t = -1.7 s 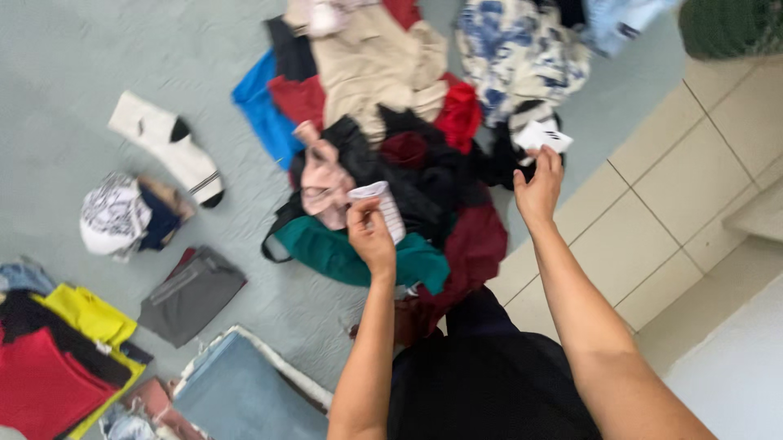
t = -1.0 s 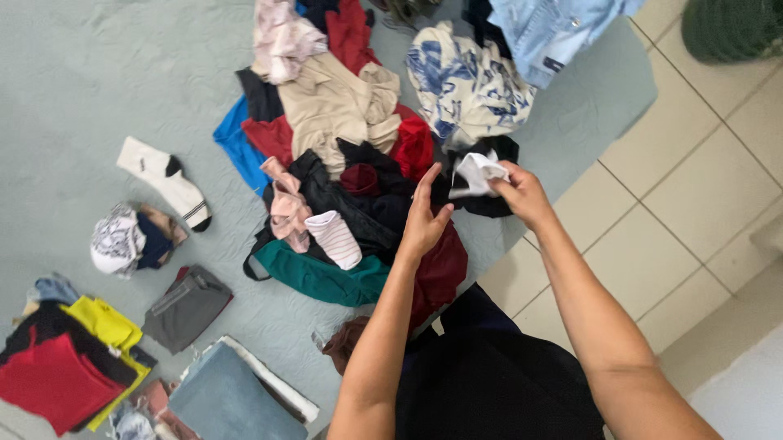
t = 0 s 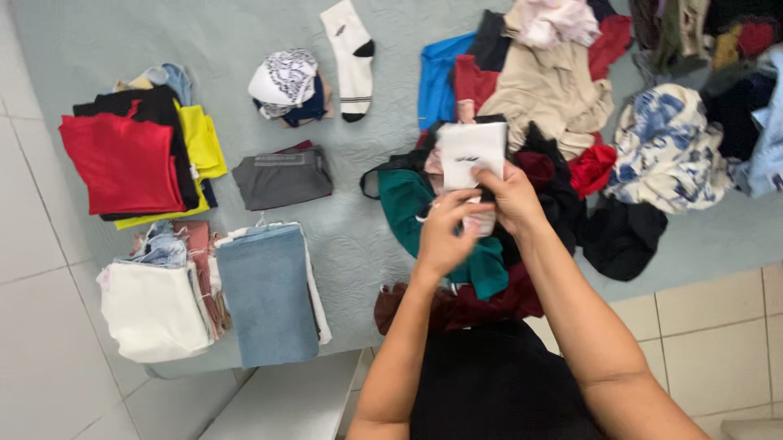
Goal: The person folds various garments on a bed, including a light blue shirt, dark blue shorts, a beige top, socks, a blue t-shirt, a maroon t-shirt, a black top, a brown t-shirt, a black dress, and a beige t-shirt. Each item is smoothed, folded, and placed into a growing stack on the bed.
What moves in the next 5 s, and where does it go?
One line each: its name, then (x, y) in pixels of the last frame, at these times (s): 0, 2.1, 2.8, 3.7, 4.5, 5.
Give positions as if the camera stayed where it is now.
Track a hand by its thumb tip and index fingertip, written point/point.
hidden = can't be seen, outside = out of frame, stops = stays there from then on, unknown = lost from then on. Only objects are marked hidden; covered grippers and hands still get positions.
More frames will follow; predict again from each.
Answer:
white sock with black logo: (471, 161) (347, 17) stops
blue t-shirt with yellow lettering: (439, 79) (413, 85) (440, 81) (467, 215) (426, 284) (482, 286)
left hand: (475, 217)/(477, 200) (344, 130)/(336, 122) (412, 132)/(409, 89) (414, 154)/(414, 134) (386, 249)/(348, 189) (299, 233)/(297, 215)
right hand: (472, 172)/(469, 158) (434, 85)/(412, 72) (443, 132)/(431, 128) (495, 217)/(479, 192) (473, 254)/(463, 230) (630, 161)/(633, 154)

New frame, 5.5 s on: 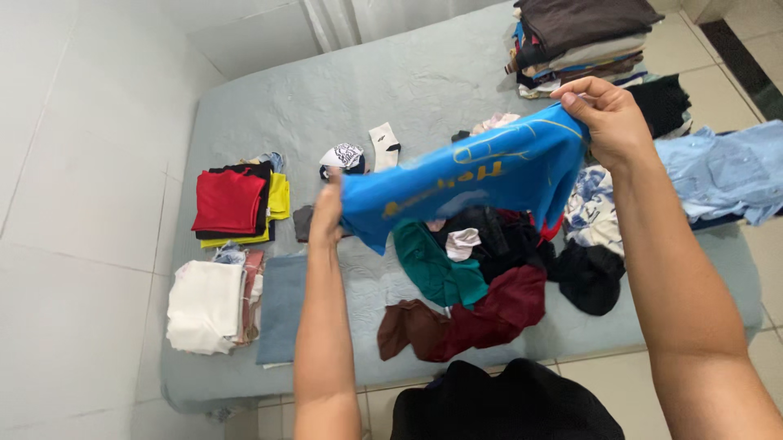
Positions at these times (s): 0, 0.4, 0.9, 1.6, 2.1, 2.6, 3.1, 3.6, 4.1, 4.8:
blue t-shirt with yellow lettering: (465, 181) (515, 199) (554, 200) (747, 310) outside outside outside outside outside (612, 50)
left hand: (343, 178)/(351, 188) (377, 216)/(381, 216) (409, 241)/(397, 221) (678, 264)/(640, 262) outside outside outside outside outside (694, 42)/(690, 43)
right hand: (564, 99)/(559, 98) (643, 107)/(631, 96) (712, 116)/(722, 76) outside outside outside outside outside outside (633, 22)/(628, 22)

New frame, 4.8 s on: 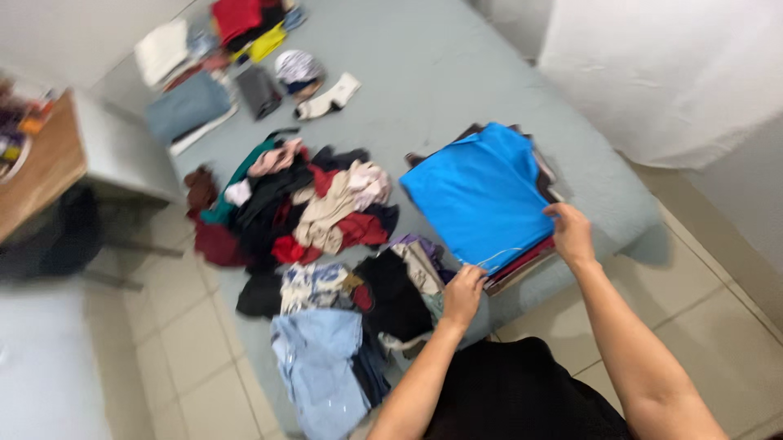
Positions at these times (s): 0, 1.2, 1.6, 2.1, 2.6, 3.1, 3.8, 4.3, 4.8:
blue t-shirt with yellow lettering: (481, 196) (451, 157) stops
maroon t-shirt with white print: (217, 242) (217, 242) (217, 242) (217, 242) (217, 242) (217, 242) (184, 170) (220, 132) (212, 126)
left hand: (486, 278)/(483, 273) outside outside (10, 425)/outside (38, 295)/(36, 268) (103, 220)/(110, 200) (143, 149)/(142, 115) (165, 104)/(171, 95) (96, 13)/(103, 7)
right hand: (556, 220)/(548, 210) (291, 403)/(265, 355) outside/(26, 431) (33, 407)/(3, 360) (88, 287)/(86, 248) (195, 217)/(199, 209) (158, 138)/(165, 124) (117, 72)/(111, 65) (126, 171)/(128, 170)

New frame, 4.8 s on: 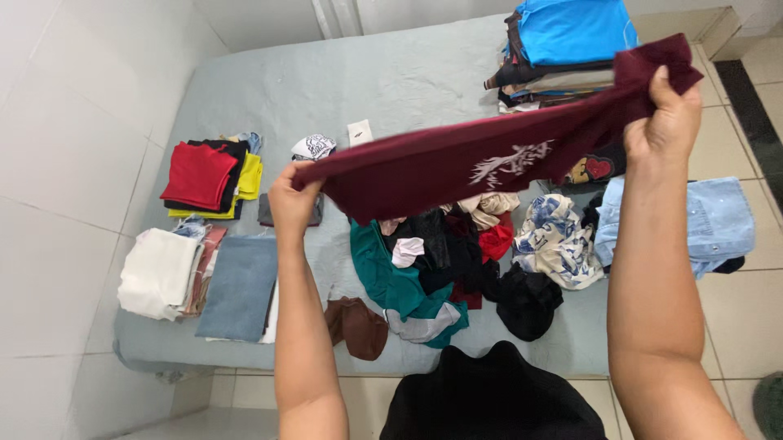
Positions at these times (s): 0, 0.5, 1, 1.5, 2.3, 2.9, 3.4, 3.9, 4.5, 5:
maroon t-shirt with white print: (483, 156) (428, 228) (442, 181) (416, 164) (396, 164) (340, 208) (396, 174) (401, 132) (432, 160) (432, 223)
left hand: (325, 172)/(319, 166) (419, 137)/(412, 132) (365, 214)/(356, 203) (277, 131)/(280, 116) (205, 90)/(204, 84) (319, 98)/(303, 84) (189, 103)/(198, 75) (193, 93)/(201, 89) (199, 130)/(216, 145) (378, 145)/(403, 140)
right hand: (661, 65)/(672, 49) (422, 190)/(417, 134) (497, 73)/(499, 71) (524, 105)/(516, 83) (534, 110)/(548, 98) (351, 200)/(343, 146) (460, 171)/(452, 152) (564, 97)/(579, 82) (610, 79)/(637, 56) (478, 127)/(490, 86)

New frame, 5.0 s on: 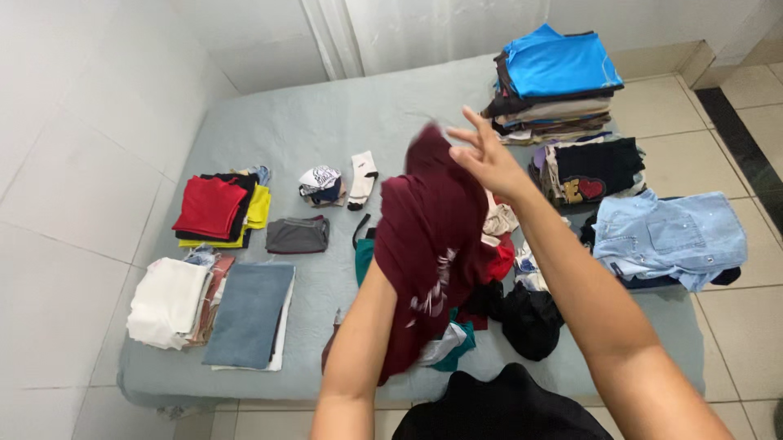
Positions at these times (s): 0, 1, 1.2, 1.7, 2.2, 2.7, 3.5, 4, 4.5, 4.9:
maroon t-shirt with white print: (428, 244) (427, 247) (425, 243) (423, 216) (410, 193) (486, 218) outside outside outside outside
left hand: (372, 171)/(395, 166) (347, 253)/(376, 243) (317, 280)/(350, 264) (292, 238)/(295, 236) (267, 210)/(252, 185) (312, 220)/(312, 214) outside outside outside (750, 81)/(739, 85)
right hand: (462, 152)/(471, 117) (461, 167)/(455, 163) (475, 151)/(470, 147) (510, 122)/(518, 125) (539, 111)/(532, 84) (657, 154)/(662, 152) outside outside outside (779, 37)/(769, 41)

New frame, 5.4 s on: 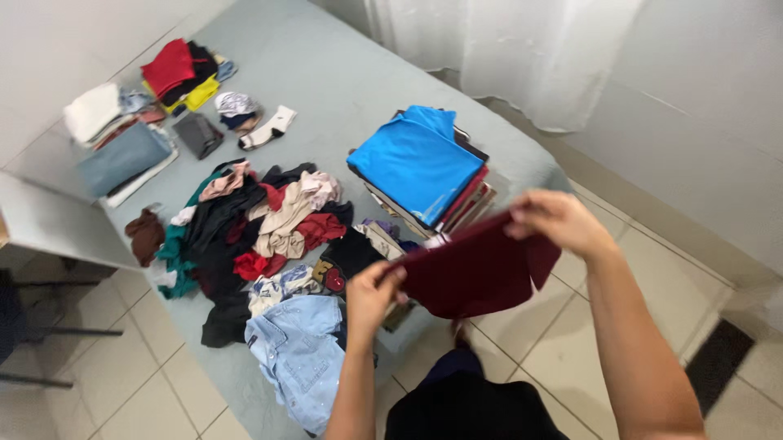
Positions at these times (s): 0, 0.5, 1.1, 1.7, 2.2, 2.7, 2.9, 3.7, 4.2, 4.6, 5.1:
maroon t-shirt with white print: (477, 269) (391, 167) (405, 219) (427, 175) stops
black top: (225, 321) (225, 321) (225, 321) (225, 321) (225, 321) (225, 321) (225, 321) (225, 321) (225, 321) (178, 247) (126, 193)
left hand: (400, 273)/(403, 270) (385, 236)/(387, 223) (428, 294)/(424, 282) (405, 363)/(397, 357) outside outside outside outside (75, 318)/(87, 293) (98, 245)/(113, 226) outside/(22, 142)
right hand: (517, 213)/(509, 213) (461, 146)/(452, 140) (463, 222)/(453, 215) (401, 299)/(384, 288) (264, 439)/(227, 412) outside/(140, 418) outside/(136, 417) (157, 327)/(180, 305) (159, 297)/(169, 284) (99, 226)/(112, 209) (24, 144)/(35, 141)

